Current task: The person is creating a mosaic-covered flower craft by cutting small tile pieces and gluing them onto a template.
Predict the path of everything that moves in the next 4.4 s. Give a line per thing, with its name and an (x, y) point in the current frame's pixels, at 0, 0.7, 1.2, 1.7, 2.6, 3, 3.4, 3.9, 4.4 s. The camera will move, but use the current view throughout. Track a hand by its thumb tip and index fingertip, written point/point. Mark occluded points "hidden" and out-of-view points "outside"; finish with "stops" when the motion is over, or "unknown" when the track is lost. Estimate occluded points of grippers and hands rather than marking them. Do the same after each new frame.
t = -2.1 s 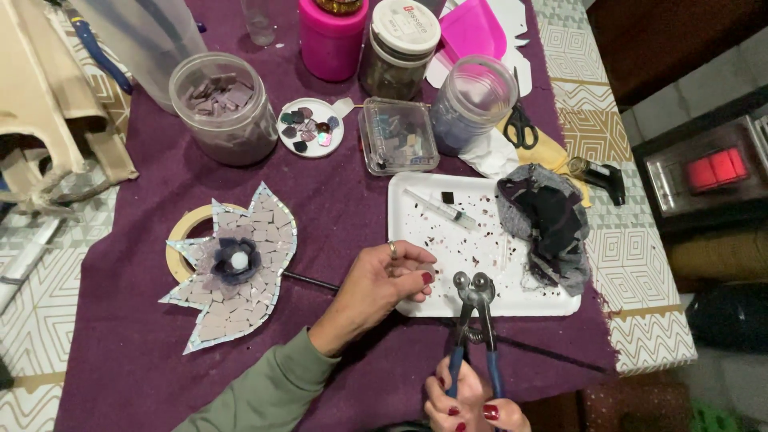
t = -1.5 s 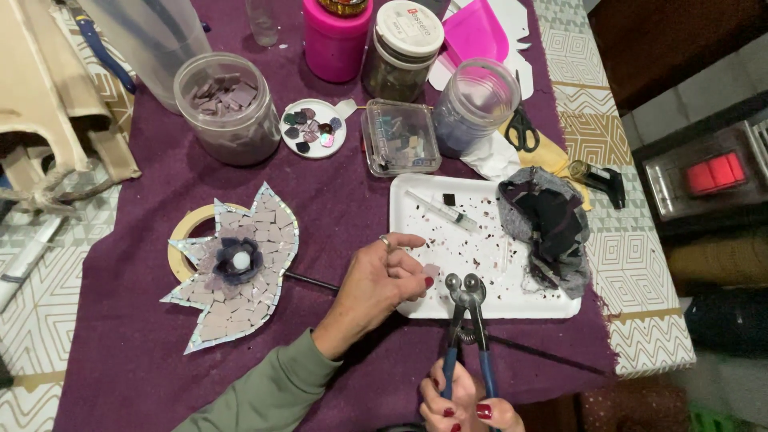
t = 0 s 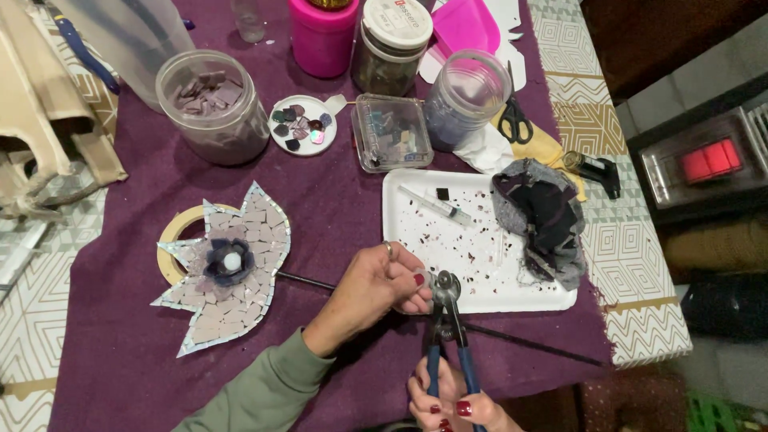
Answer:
right hand: (465, 412)/(429, 386) (465, 408)/(428, 389) (462, 410)/(426, 393) (458, 407)/(425, 390) (454, 419)/(424, 393) (450, 415)/(427, 393) (456, 412)/(423, 392) (452, 410)/(421, 390) (448, 405)/(430, 390)

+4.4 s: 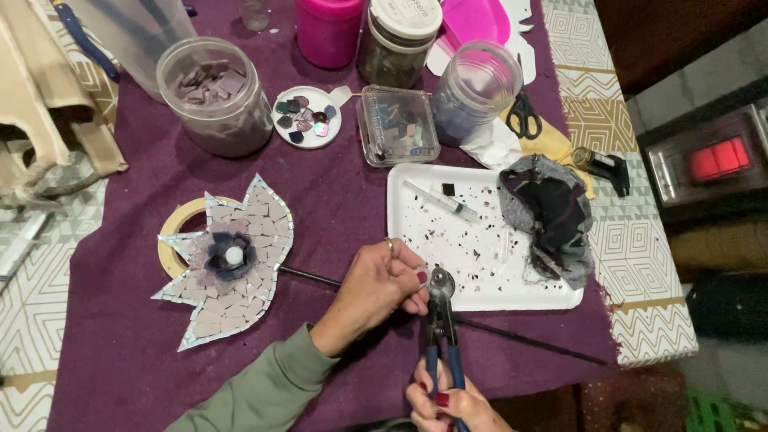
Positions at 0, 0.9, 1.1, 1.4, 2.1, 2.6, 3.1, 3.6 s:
blue-handled wheeled tile nippers: (442, 324) (459, 326) (460, 325) (458, 325) (453, 327) (446, 328) (441, 328) (441, 324)
left hand: (423, 271)/(420, 270) (408, 245)/(423, 258) (420, 260)/(425, 260) (404, 240)/(422, 255) (420, 272)/(425, 268) (425, 276)/(424, 279) stops
right hand: (449, 401)/(430, 386) (482, 406)/(437, 382) (481, 409)/(438, 383) (478, 404)/(435, 380) (468, 412)/(434, 383) (465, 414)/(431, 388) (460, 409)/(431, 389) (445, 405)/(433, 385)

